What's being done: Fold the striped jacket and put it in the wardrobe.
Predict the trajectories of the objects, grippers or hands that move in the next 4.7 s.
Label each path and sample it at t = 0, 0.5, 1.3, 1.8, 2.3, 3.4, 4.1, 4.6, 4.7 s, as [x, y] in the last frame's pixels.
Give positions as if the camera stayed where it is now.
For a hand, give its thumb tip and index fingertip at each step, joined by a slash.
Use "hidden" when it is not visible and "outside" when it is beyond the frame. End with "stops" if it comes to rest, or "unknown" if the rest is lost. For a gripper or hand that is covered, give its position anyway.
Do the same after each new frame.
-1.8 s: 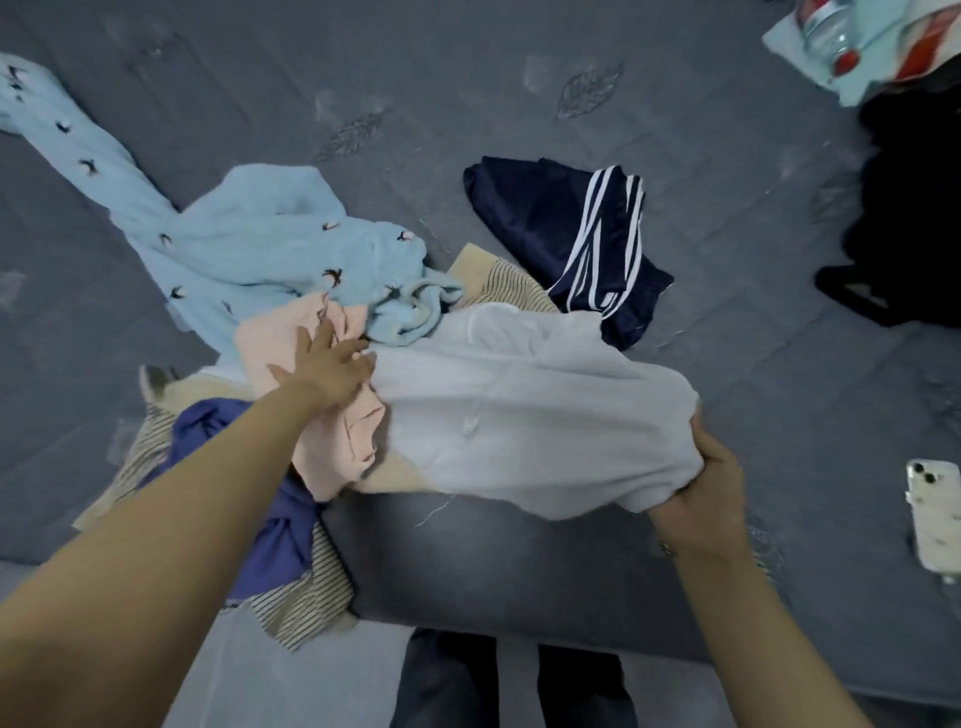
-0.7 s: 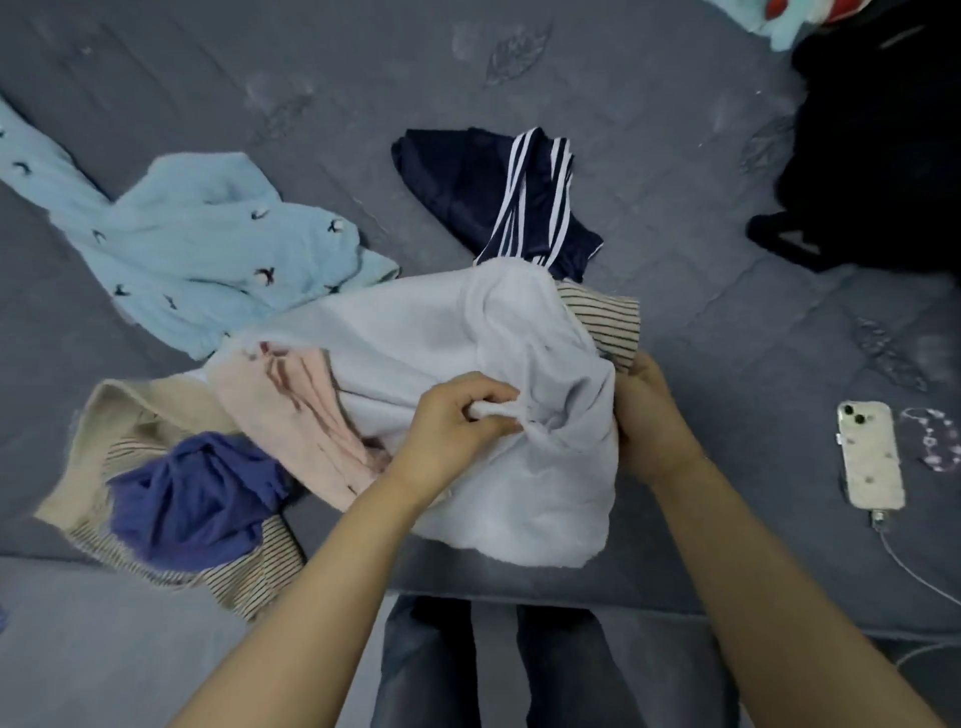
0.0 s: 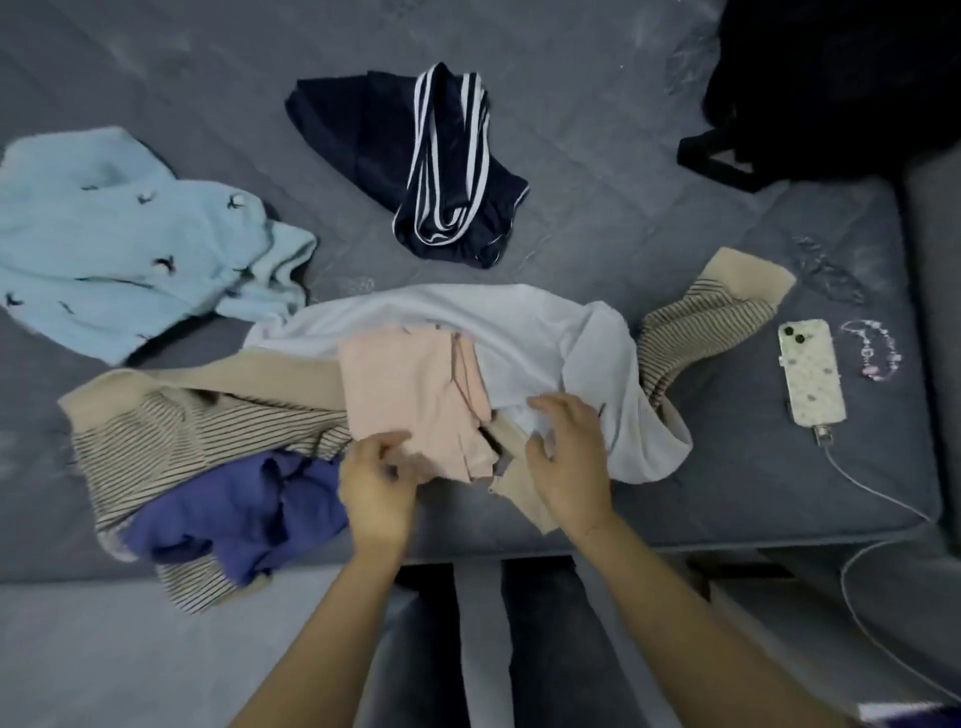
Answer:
beige striped hooded jacket: [503, 353] [503, 353] [503, 353] [426, 390] [440, 440] [470, 318] [455, 321] [435, 371] [433, 372]
pink garment: [417, 398] [395, 405] [172, 229] stops
purple garment: [240, 513] [266, 492] [93, 185] stops
left hand: [403, 464]/[398, 439] [241, 462]/[239, 461] [173, 323]/[170, 301] [344, 385]/[351, 363] [382, 377]/[385, 363] [387, 281]/[336, 307] [406, 502]/[422, 477] [393, 520]/[389, 519] [452, 499]/[468, 520]
right hand: [538, 435]/[534, 401] [379, 409]/[416, 364] [226, 296]/[227, 276] [463, 376]/[464, 375] [468, 393]/[458, 379] [563, 336]/[620, 302] [525, 392]/[509, 352] [516, 526]/[512, 526] [513, 500]/[507, 494]

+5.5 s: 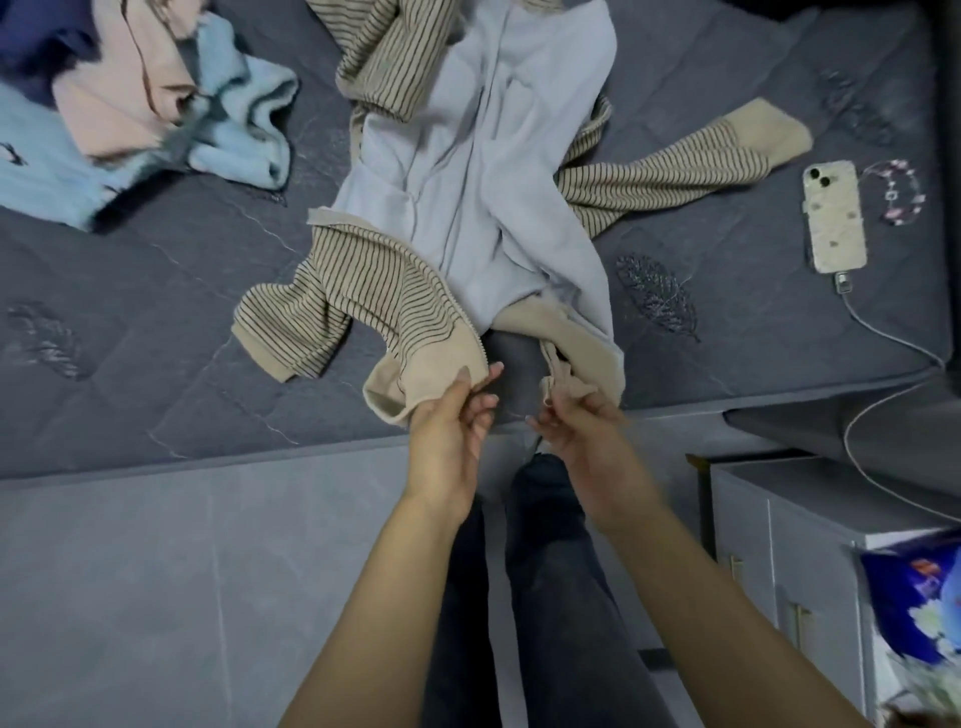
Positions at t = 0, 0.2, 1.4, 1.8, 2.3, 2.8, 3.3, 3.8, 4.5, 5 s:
beige striped hooded jacket: [473, 203] [485, 195] [506, 217] [525, 195] [467, 164] [462, 225] [442, 227] [481, 219] [491, 234] [493, 242]
left hand: [471, 371]/[477, 362] [478, 358]/[481, 344] [519, 366]/[508, 371] [520, 363]/[514, 359] [463, 347]/[452, 357] [414, 362]/[410, 356] [443, 385]/[448, 367] [489, 394]/[493, 379] [489, 398]/[492, 386] [488, 409]/[491, 401]
right hand: [553, 390]/[546, 387] [629, 376]/[620, 363] [723, 403]/[719, 397] [841, 357]/[860, 334] [532, 396]/[526, 394] [497, 402]/[496, 409] [477, 386]/[470, 383] [523, 405]/[511, 380] [524, 420]/[518, 401] [523, 426]/[515, 414]

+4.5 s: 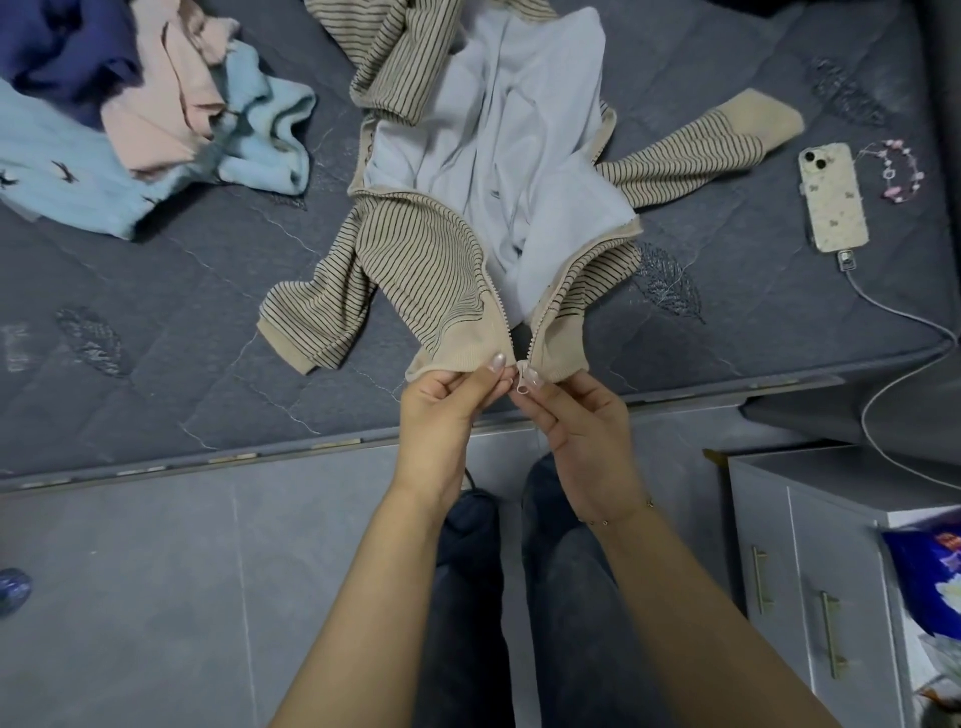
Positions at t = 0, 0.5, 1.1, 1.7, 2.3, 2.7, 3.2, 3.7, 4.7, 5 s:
beige striped hooded jacket: [488, 195] [489, 199] [490, 200] [487, 190] [486, 181] [488, 186] [492, 195] [501, 200] [505, 221] [491, 187]
left hand: [495, 364]/[498, 355] [495, 376]/[498, 369] [493, 368]/[504, 364] [487, 358]/[502, 350] [493, 362]/[502, 365] [458, 374]/[459, 365] [504, 371]/[508, 372] [525, 352]/[537, 363] [481, 185]/[482, 205] [487, 178]/[487, 199]
right hand: [529, 380]/[522, 365] [528, 387]/[521, 377] [530, 384]/[525, 377] [515, 369]/[509, 351] [517, 345]/[523, 352] [525, 363]/[523, 371] [540, 378]/[539, 394] [553, 387]/[569, 413] [533, 411]/[562, 417] [499, 271]/[516, 299]

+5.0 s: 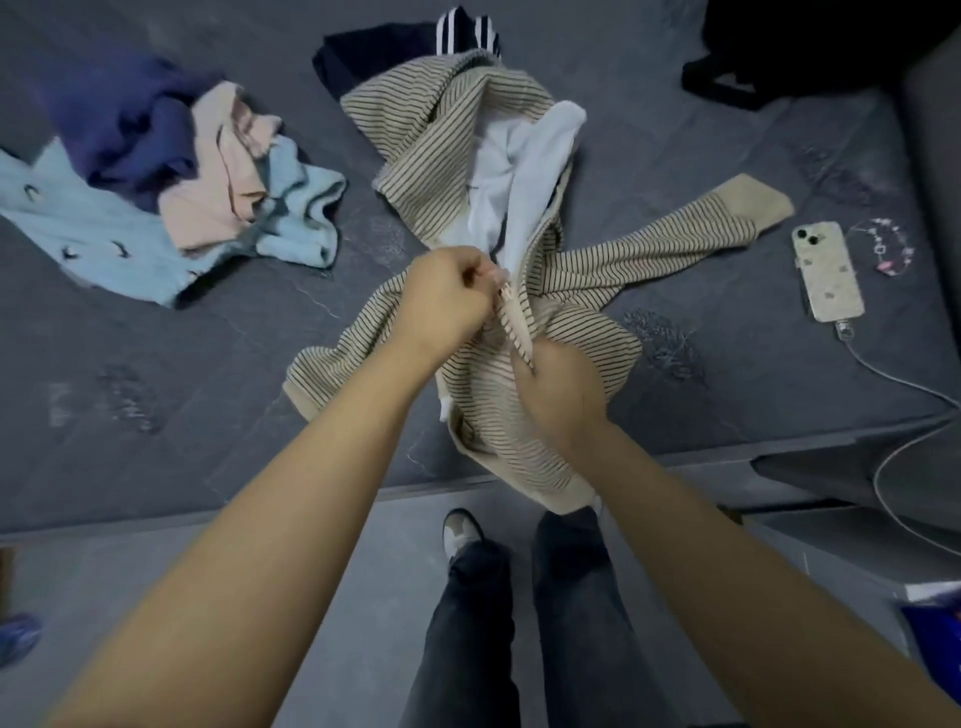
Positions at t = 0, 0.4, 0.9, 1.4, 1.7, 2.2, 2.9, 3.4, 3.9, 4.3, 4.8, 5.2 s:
beige striped hooded jacket: [503, 278] [503, 303] [501, 314] [502, 330] [489, 336] [484, 341] [482, 375] [455, 312] [469, 329] [440, 321] [452, 264] outside
left hand: [499, 271]/[499, 291] [487, 273]/[488, 291] [441, 279]/[454, 282] [431, 302]/[399, 282] [326, 327]/[327, 339] [395, 306]/[358, 286] [394, 329]/[388, 330] [325, 142]/[335, 154] [382, 245]/[392, 250] [327, 225]/[354, 238] outside unknown
right hand: [510, 348]/[525, 374] [494, 343]/[520, 334] [481, 406]/[495, 422] [520, 273]/[527, 244] [601, 296]/[623, 297] [540, 262]/[548, 232] [534, 284]/[523, 294] [512, 157]/[499, 174] [535, 225]/[543, 251] [525, 260]/[549, 290] [683, 165]/[644, 176] outside

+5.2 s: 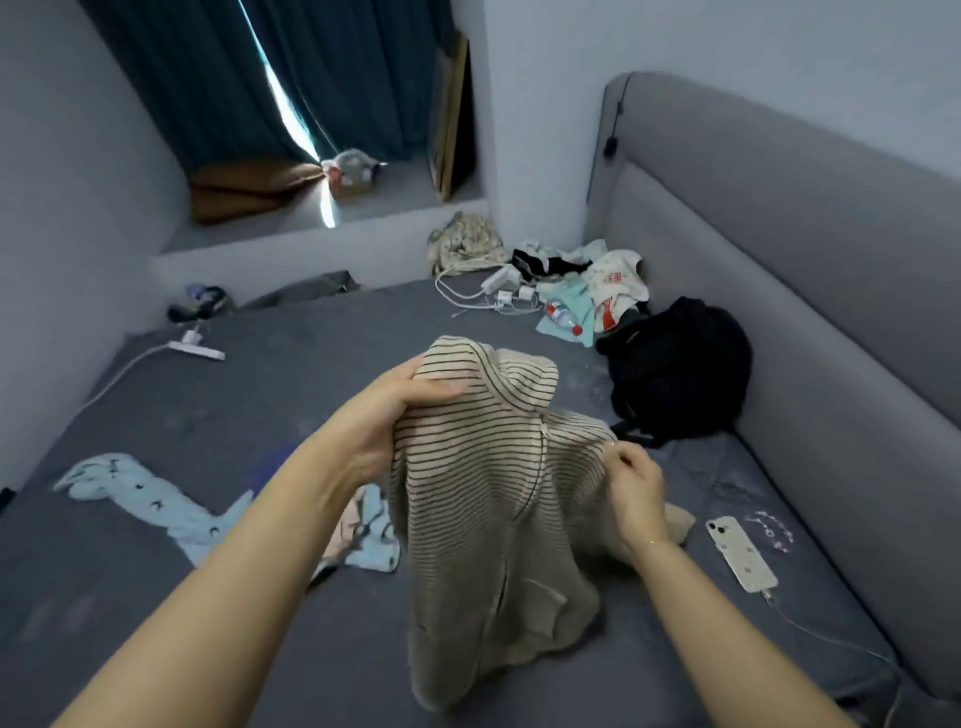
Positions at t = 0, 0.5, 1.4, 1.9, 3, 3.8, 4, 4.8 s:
beige striped hooded jacket: [495, 518] [523, 465] [608, 444] [800, 357] [504, 572] [537, 553] [536, 557] [520, 575]
left hand: [465, 393]/[478, 365] [411, 196]/[429, 213] [518, 194]/[508, 208] [718, 109]/[708, 136] [364, 556]/[367, 556] [535, 596]/[527, 569] [481, 580]/[480, 574] [504, 685]/[511, 694]
right hand: [603, 449]/[591, 460] [608, 360]/[582, 386] [755, 299]/[817, 347] outside [415, 690]/[422, 680] [624, 621]/[610, 611] [624, 622]/[613, 619] [644, 675]/[655, 658]

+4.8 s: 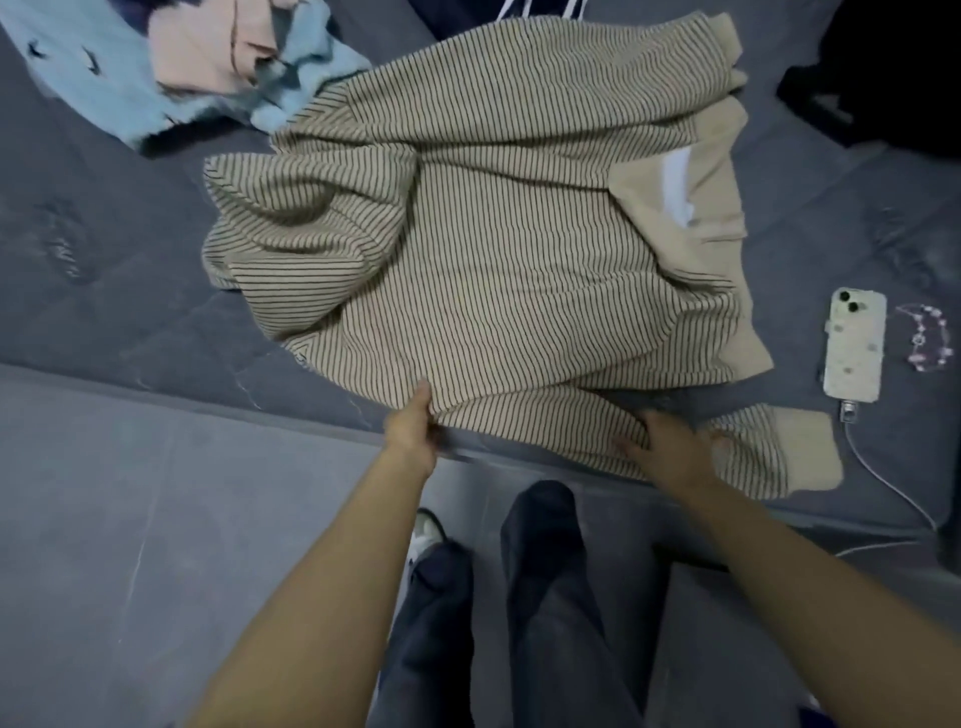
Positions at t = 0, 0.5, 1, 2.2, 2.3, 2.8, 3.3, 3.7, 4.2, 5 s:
beige striped hooded jacket: [510, 263] [505, 262] [521, 267] [517, 285] [514, 281] [453, 261] [453, 261] [443, 266] [425, 272] [469, 247]
left hand: [432, 380]/[440, 390] [387, 410]/[396, 422] [416, 402]/[422, 410] [332, 299]/[243, 301] [318, 277]/[276, 281] [171, 334]/[174, 327] [239, 250]/[235, 233] [232, 243]/[205, 225] [65, 298]/[78, 300] [653, 195]/[663, 166]
right hand: [616, 438]/[638, 425] [708, 387]/[734, 368] [775, 378]/[785, 402] [530, 375]/[533, 315] [479, 380]/[484, 323] [407, 402]/[419, 352] [402, 402]/[415, 351] [389, 409]/[415, 354] [388, 410]/[413, 355] [695, 298]/[729, 259]

